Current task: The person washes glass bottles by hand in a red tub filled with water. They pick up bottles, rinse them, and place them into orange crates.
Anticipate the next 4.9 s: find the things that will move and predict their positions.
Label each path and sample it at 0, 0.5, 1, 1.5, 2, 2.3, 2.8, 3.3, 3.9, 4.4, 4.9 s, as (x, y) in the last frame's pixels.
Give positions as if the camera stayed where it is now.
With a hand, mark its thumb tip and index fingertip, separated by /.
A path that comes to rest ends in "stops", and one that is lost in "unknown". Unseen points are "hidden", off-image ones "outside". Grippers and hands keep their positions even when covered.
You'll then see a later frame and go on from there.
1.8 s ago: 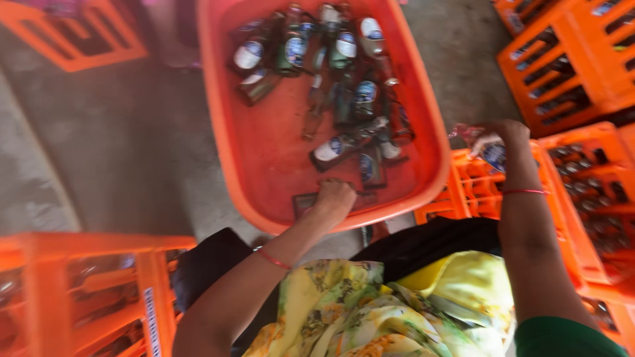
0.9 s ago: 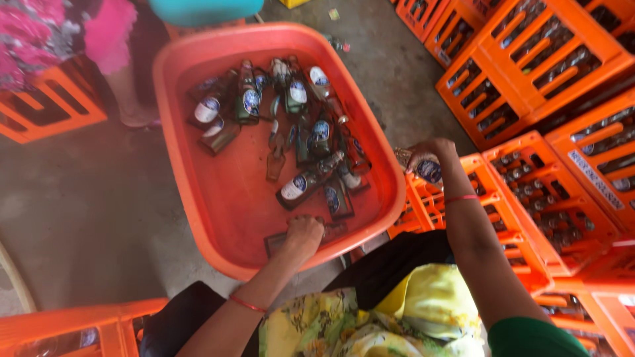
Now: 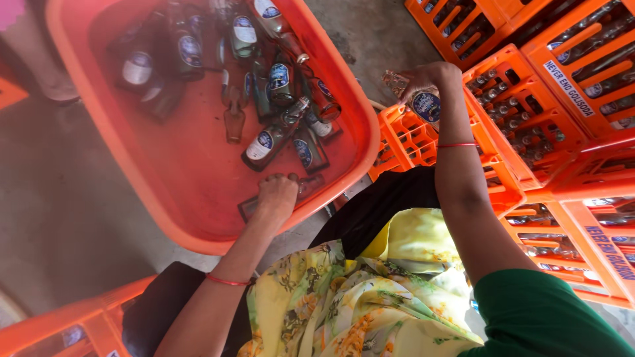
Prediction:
glass soda bottle with blue label: (417, 99) (423, 101) (415, 99) (302, 116) (224, 169) (221, 163) (207, 139) (203, 138) (215, 141) (212, 160) (220, 163)
left hand: (289, 188)/(289, 181) (294, 197)/(288, 181) (296, 194)/(290, 178) (221, 170)/(201, 154) (223, 177)/(196, 144) (236, 191)/(211, 166) (240, 179)/(225, 162) (228, 184)/(183, 166) (195, 152)/(189, 148) (251, 199)/(239, 182) (266, 208)/(256, 185)
right hand: (413, 108)/(403, 79) (409, 118)/(396, 88) (398, 114)/(388, 99) (279, 114)/(280, 88) (196, 150)/(215, 132) (199, 158)/(202, 123) (185, 125)/(182, 115) (170, 115)/(174, 105) (184, 111)/(196, 86) (188, 163)/(187, 149) (190, 158)/(188, 145)

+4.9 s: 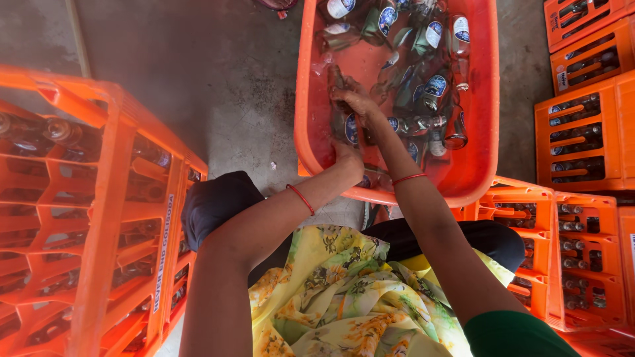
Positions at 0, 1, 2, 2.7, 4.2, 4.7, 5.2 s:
glass soda bottle with blue label: (344, 114) (344, 97) (426, 61) (369, 78) (460, 81) (469, 67) (484, 55)
left hand: (347, 175)/(350, 152) (344, 150)/(344, 137) (343, 120)/(345, 110) (352, 126)/(348, 117) (400, 39)/(399, 35) (410, 52)/(391, 53) (406, 51)/(384, 57)
right hand: (332, 93)/(334, 82) (337, 104)/(337, 89) (421, 47)/(439, 33) (368, 64)/(384, 52) (475, 120)/(503, 69) (497, 84)/(543, 47) (510, 73)/(563, 29)

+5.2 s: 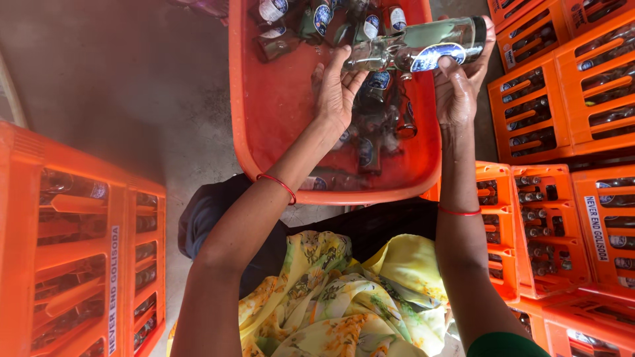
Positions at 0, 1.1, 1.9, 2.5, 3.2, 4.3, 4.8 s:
glass soda bottle with blue label: (419, 49) (403, 57) (385, 73) (365, 83) (388, 89) (363, 19) (139, 130)
left hand: (346, 52)/(329, 60) (337, 60)/(329, 69) (335, 63)/(323, 72) (299, 92)/(299, 91) (346, 87)/(351, 81) (285, 39)/(306, 24) unknown
right hand: (442, 64)/(485, 16) (425, 67)/(460, 16) (398, 84)/(429, 40) (401, 79)/(421, 47) (434, 71)/(414, 80) (372, 31)/outside (340, 141)/(317, 115)

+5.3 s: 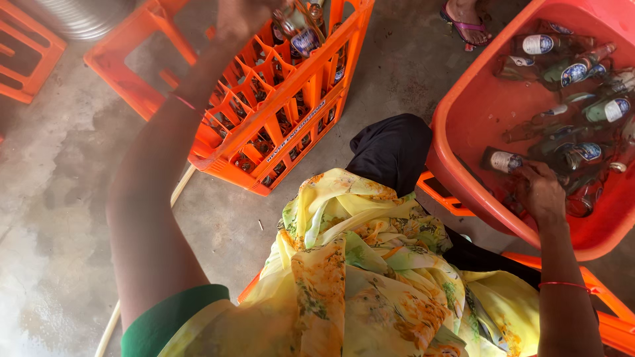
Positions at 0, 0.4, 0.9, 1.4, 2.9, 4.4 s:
clear glass soda bottle: (538, 126) (538, 126) (538, 126) (535, 127) (512, 130) (535, 134)
left hand: outside (320, 48)/(319, 25) (451, 112)/(499, 80) (580, 216)/(616, 222) (537, 99)/(527, 107) (564, 95)/(603, 59)
right hand: (519, 183)/(515, 176) (519, 174)/(517, 166) (521, 163)/(517, 154) (534, 149)/(527, 139) (517, 138)/(505, 128) (507, 153)/(532, 140)

